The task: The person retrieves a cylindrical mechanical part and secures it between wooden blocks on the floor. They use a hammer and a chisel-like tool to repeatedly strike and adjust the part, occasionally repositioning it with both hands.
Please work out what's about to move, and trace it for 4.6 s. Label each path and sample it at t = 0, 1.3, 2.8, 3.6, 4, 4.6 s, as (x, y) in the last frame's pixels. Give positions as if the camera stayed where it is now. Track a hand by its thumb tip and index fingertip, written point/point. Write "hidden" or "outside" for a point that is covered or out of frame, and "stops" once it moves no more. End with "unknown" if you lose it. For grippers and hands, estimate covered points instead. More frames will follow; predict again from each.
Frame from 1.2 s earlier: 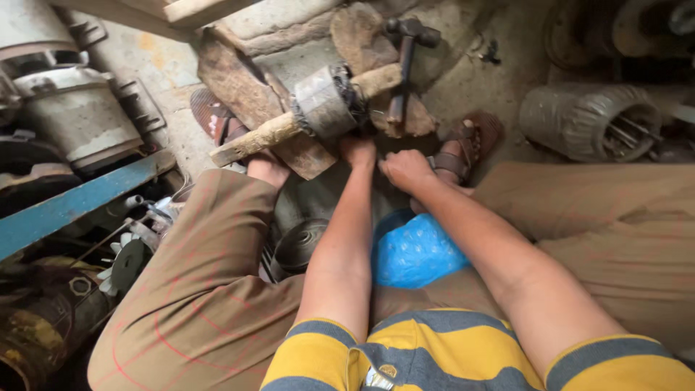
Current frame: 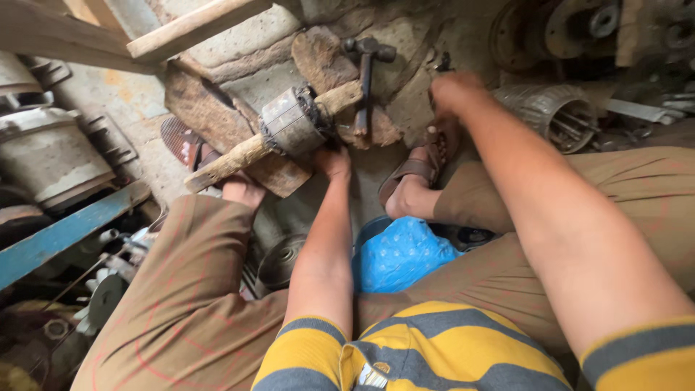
flat metal chisel blade: hidden (368, 106) (362, 158) hidden hidden hidden
left hand: (340, 120)/(329, 130) (314, 122)/(326, 116) (213, 170)/(211, 167) (236, 208)/(226, 193) (234, 182)/(229, 172) (295, 172)/(298, 170)
right hand: (434, 123)/(434, 107) (358, 112)/(356, 99) (351, 163)/(354, 143) (329, 154)/(339, 146) (329, 152)/(334, 146) (421, 57)/(449, 53)

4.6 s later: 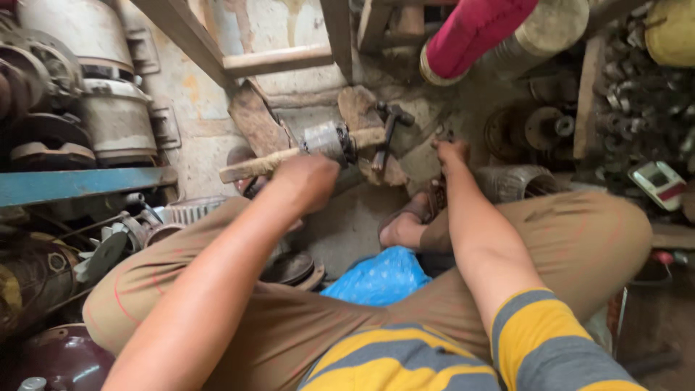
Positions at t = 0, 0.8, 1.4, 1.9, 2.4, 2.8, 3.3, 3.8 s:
flat metal chisel blade: hidden (374, 164) (375, 166) (379, 138) (379, 132) (374, 129) (380, 128) (379, 113)
left hand: (319, 184)/(320, 185) (328, 181)/(319, 120) (321, 153)/(323, 124) (324, 151)/(326, 121) (329, 150)/(329, 123) (334, 176)/(324, 125) (335, 172)/(326, 120) (336, 171)/(328, 121)
right hand: (431, 134)/(451, 137) (372, 160)/(382, 161) (374, 158)/(384, 161) (383, 123)/(384, 113) (391, 118)/(394, 109) (385, 112)/(386, 112) (384, 117)/(385, 110) (378, 122)/(381, 112)

